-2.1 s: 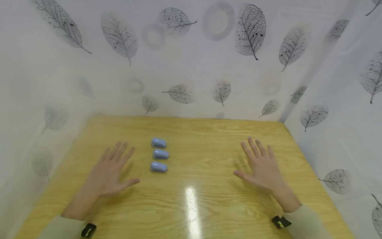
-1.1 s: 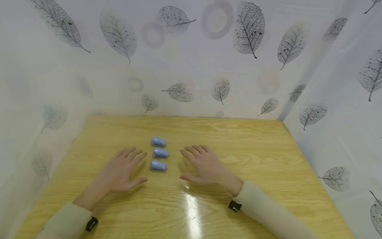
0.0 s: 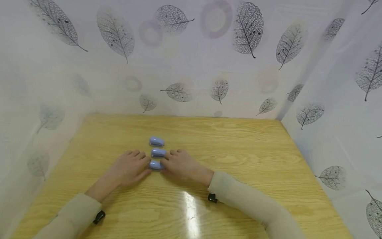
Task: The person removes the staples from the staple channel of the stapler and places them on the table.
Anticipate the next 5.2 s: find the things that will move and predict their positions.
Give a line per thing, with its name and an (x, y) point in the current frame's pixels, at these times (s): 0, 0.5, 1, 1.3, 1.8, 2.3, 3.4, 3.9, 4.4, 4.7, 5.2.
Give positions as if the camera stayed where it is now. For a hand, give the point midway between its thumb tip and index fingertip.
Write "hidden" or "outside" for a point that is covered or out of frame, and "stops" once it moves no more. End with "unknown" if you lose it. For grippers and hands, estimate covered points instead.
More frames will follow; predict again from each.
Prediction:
small blue stapler: (157, 165) (163, 166) (176, 167) (185, 167) (201, 165) (220, 162) (242, 160) stops
left hand: (149, 167) (157, 168) (169, 169) (178, 170) (195, 166) (214, 162) (236, 158) (236, 162) stops
right hand: (163, 168) (170, 169) (183, 168) (192, 169) (208, 167) (226, 163) (247, 158) (242, 160) stops

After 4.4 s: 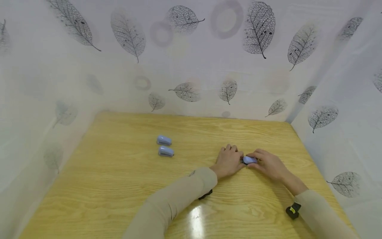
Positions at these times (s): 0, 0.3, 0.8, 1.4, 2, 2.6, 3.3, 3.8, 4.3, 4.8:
right hand: (248, 162) (248, 162) (249, 161) (259, 160) (264, 162) (266, 158) (255, 161) (251, 160) stops

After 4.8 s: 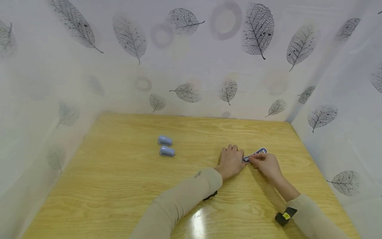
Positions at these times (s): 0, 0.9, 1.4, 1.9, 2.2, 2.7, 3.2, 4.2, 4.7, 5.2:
small blue stapler: (167, 151) (167, 151) (167, 151) (167, 151) (167, 151) (167, 151) (167, 151) (167, 152) (170, 153) (181, 155)
strip of silver staples: (250, 159) (259, 165) (256, 173) stops
left hand: (244, 161) (243, 163) (244, 163) (242, 163) (233, 165) (204, 165) (172, 150) (162, 150) (166, 153) (176, 155)
right hand: (250, 159) (260, 166) (258, 174) (258, 173) (256, 170) (238, 161) (207, 154) (174, 155) (177, 156) (187, 157)

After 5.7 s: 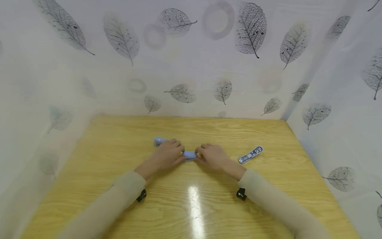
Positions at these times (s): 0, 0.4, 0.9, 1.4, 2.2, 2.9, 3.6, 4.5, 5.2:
small blue stapler: (189, 155) (199, 154) (204, 154) (204, 154) (203, 153) (203, 153) (203, 154) (206, 153) (209, 151)
left hand: (184, 156) (194, 155) (198, 153) (198, 157) (199, 156) (199, 155) (199, 155) (199, 157) (200, 159)
right hand: (195, 157) (205, 156) (209, 154) (203, 155) (201, 155) (201, 155) (201, 155) (208, 152) (214, 147)

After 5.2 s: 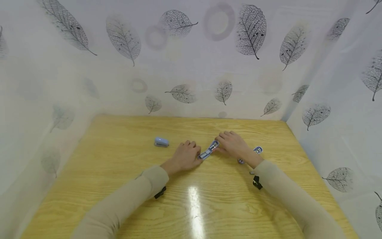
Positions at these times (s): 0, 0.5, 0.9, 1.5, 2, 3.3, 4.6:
left hand: (200, 158) (200, 159) (200, 159) (200, 159) (200, 159) (200, 159) (176, 150)
right hand: (215, 147) (216, 143) (213, 148) (206, 155) (204, 156) (212, 164) (195, 152)

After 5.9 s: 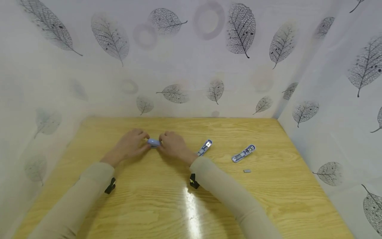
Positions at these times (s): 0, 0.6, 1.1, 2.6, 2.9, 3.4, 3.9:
small blue stapler: (154, 143) (155, 148) (157, 155) (156, 162) stops
left hand: (149, 143) (151, 149) (153, 157) (152, 168) stops
right hand: (159, 144) (161, 149) (162, 154) (156, 162) stops

